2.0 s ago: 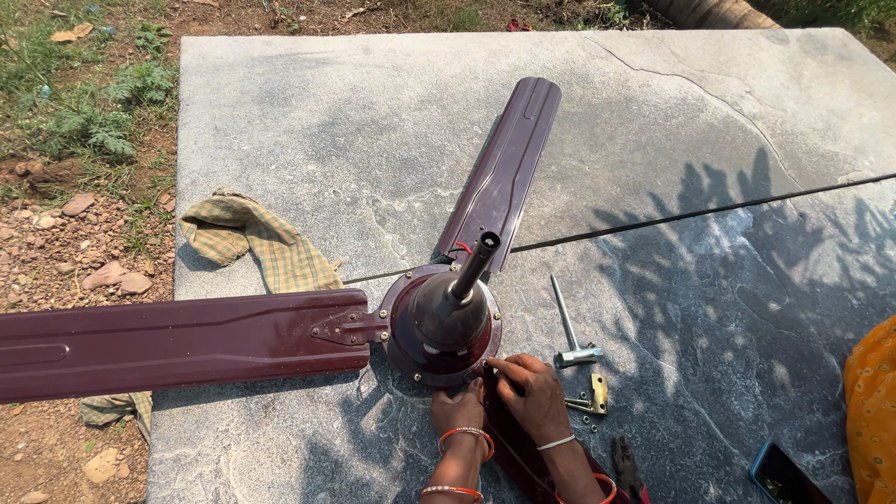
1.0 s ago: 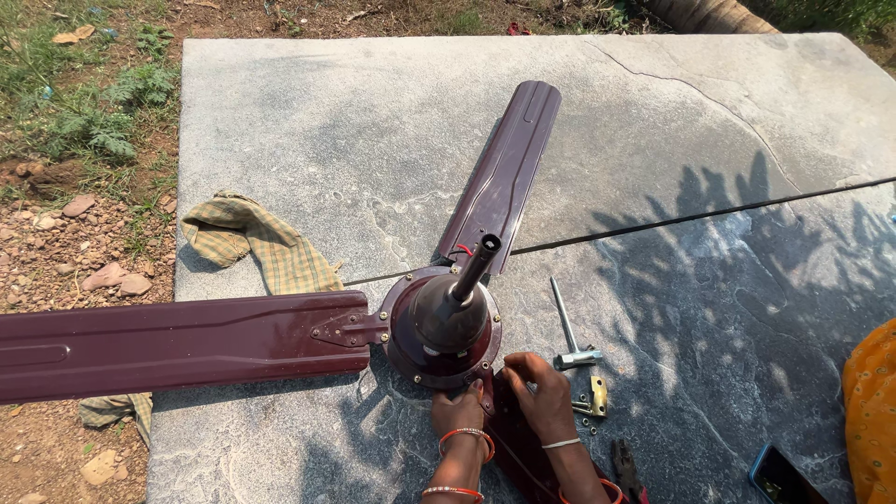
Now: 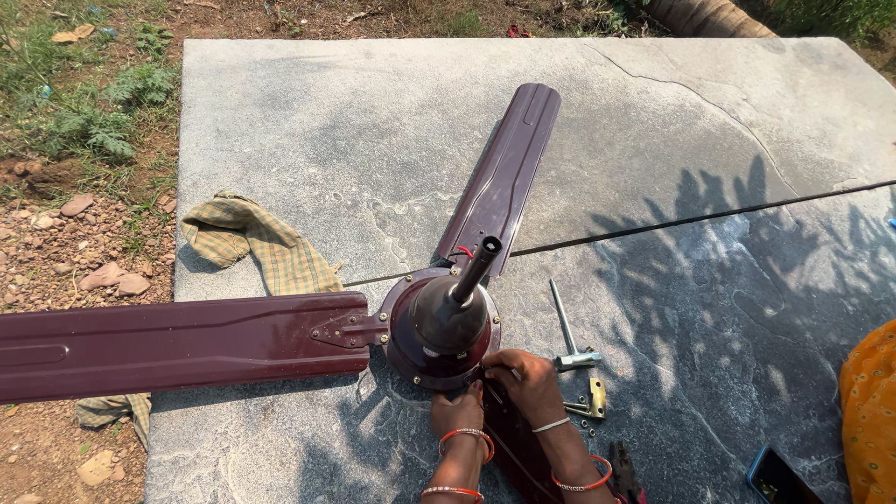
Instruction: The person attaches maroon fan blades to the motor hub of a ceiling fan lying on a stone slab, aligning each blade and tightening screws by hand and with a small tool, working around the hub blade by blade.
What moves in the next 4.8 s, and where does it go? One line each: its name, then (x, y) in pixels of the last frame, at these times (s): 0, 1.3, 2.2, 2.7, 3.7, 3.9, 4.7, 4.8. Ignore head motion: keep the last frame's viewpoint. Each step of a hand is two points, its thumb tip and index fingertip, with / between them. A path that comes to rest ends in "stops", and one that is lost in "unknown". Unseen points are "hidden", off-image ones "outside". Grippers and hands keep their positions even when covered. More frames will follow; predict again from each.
T-shaped metal socket screwdriver: (571, 343) (571, 343) (571, 343) (571, 343) (585, 321) (571, 337) (548, 335) (548, 335)
right hand: (490, 369)/(489, 360) (493, 368)/(487, 360) (488, 370)/(495, 355) (508, 357)/(516, 345) (593, 335)/(592, 307) (572, 347)/(570, 309) (549, 346)/(544, 310) (547, 345)/(542, 310)

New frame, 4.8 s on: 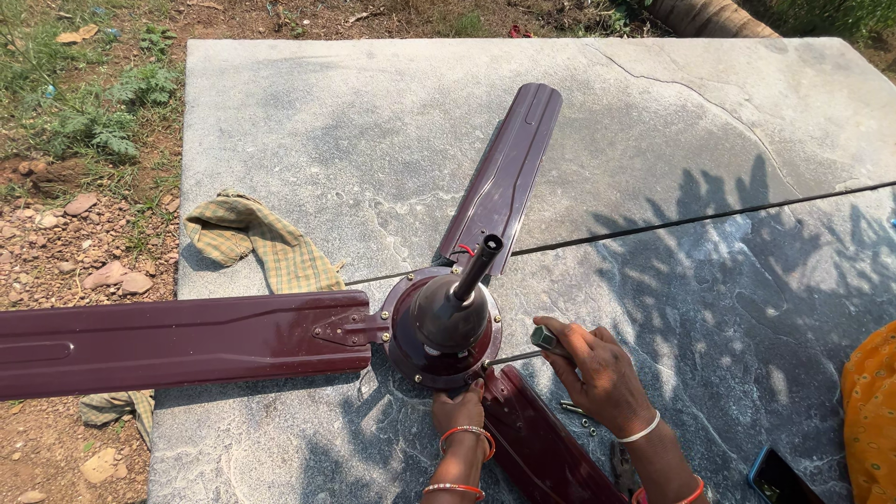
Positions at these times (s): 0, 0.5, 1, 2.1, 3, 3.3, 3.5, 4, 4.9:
T-shaped metal socket screwdriver: (539, 347) (529, 340) (519, 335) (520, 320) (506, 307) (504, 315) (501, 326) (505, 314) (502, 322)
left hand: (480, 381)/(458, 379) (480, 378)/(456, 379) (482, 373)/(457, 369) (503, 344)/(493, 312) (509, 325)/(512, 317) (464, 357)/(456, 350) (478, 369)/(478, 347) (467, 381)/(479, 347) (470, 373)/(481, 345)
right hand: (542, 355)/(537, 319) (524, 341)/(528, 289) (520, 332)/(507, 318) (518, 340)/(523, 288) (514, 317)/(520, 296) (505, 319)/(510, 286) (504, 317)/(496, 278) (502, 310)/(499, 305) (515, 325)/(505, 294)

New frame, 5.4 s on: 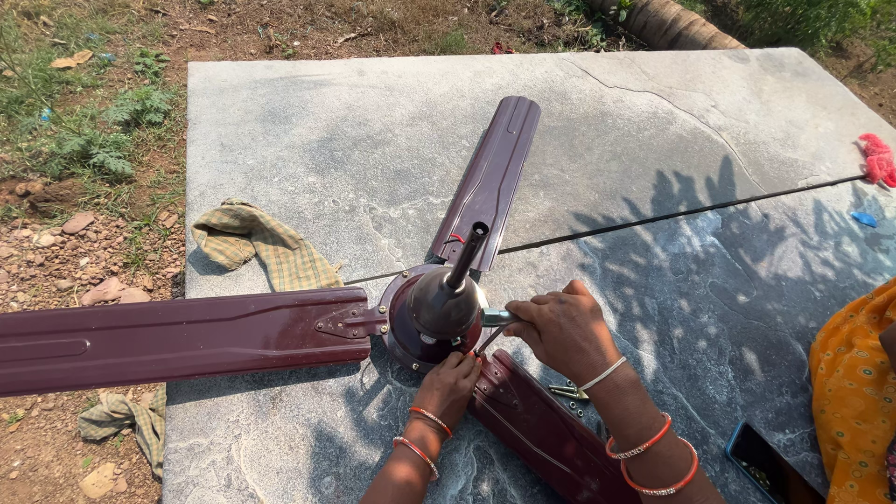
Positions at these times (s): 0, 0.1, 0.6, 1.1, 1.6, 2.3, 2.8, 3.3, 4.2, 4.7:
T-shaped metal socket screwdriver: (497, 323) (497, 322) (502, 318) (498, 327) (491, 343) (497, 331) (498, 341) (498, 329) stops
right hand: (504, 333)/(510, 311) (503, 335)/(512, 312) (503, 325)/(492, 311) (511, 332)/(505, 308) (497, 332)/(485, 303) (506, 343)/(501, 312) (501, 327)/(496, 301) (510, 339)/(503, 310) (525, 337)/(505, 315) (507, 344)/(517, 324)

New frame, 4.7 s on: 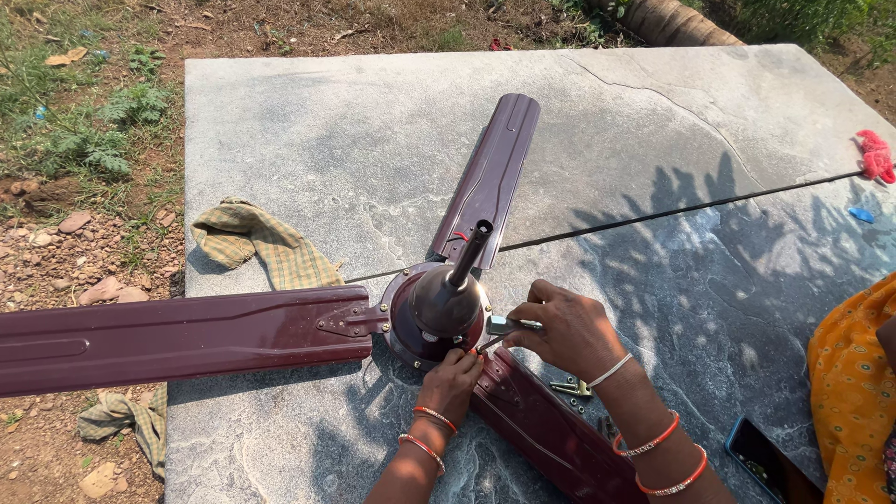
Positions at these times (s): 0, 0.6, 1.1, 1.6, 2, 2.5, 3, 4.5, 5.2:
right hand: (506, 342)/(515, 322) (500, 333)/(501, 317) (516, 352)/(490, 310) (511, 328)/(503, 304) (504, 322)/(513, 306) (520, 328)/(502, 312) (512, 335)/(504, 310) (526, 338)/(501, 308) (504, 333)/(506, 315)

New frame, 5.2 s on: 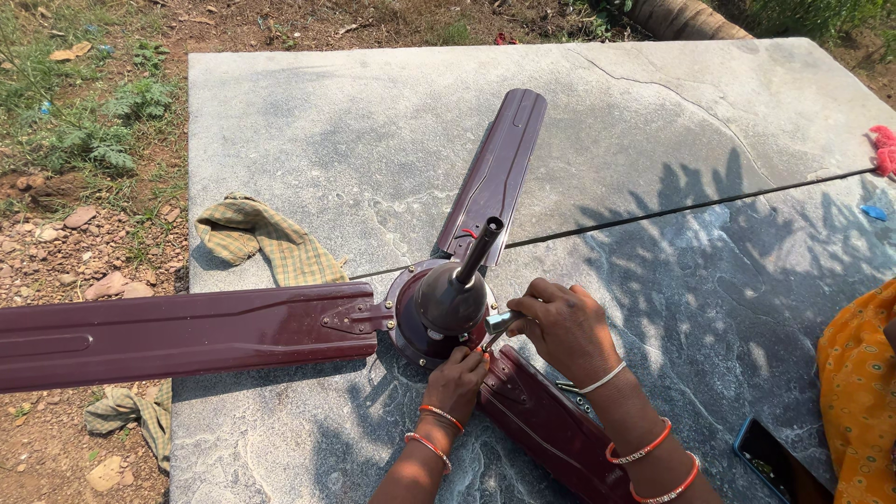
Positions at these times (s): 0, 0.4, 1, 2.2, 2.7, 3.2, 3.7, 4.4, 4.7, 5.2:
T-shaped metal socket screwdriver: (500, 325) (500, 315) (505, 330) (515, 338) (513, 330) (502, 325) (510, 323) (500, 333) (505, 333) (503, 342)
right hand: (510, 327)/(513, 310) (497, 319)/(511, 305) (504, 319)/(502, 310) (549, 365)/(491, 319) (524, 365)/(501, 314) (503, 337)/(518, 318) (498, 320)/(534, 327) (489, 316)/(489, 307) (494, 308)/(497, 303) (497, 343)/(498, 338)

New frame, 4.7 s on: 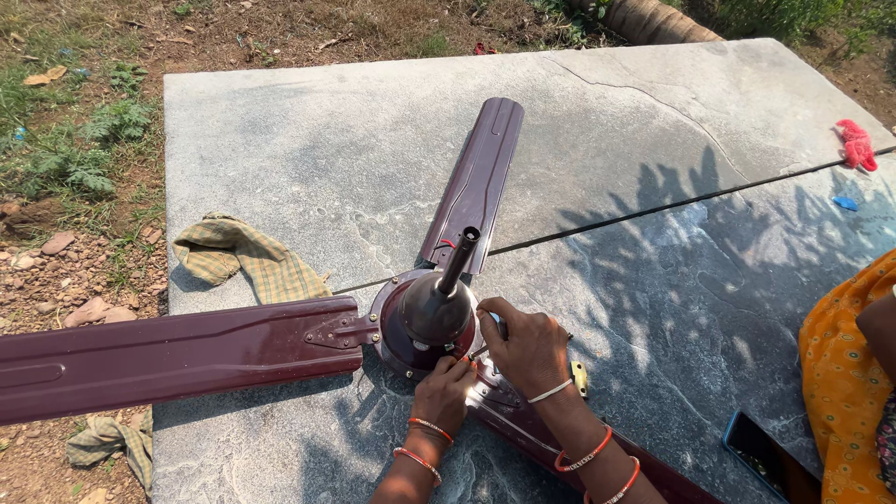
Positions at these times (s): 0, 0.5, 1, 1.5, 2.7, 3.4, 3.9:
left hand: (468, 378)/(475, 369) (464, 380)/(474, 366) (461, 384)/(473, 368) (463, 388)/(472, 375) (442, 377)/(453, 360) (463, 359)/(457, 362) (462, 363)/(454, 374)
right hand: (480, 315)/(482, 310) (483, 350)/(484, 344) (481, 327)/(485, 325) (493, 320)/(500, 331) (478, 324)/(480, 322) (479, 331)/(486, 328) (480, 328)/(485, 329)

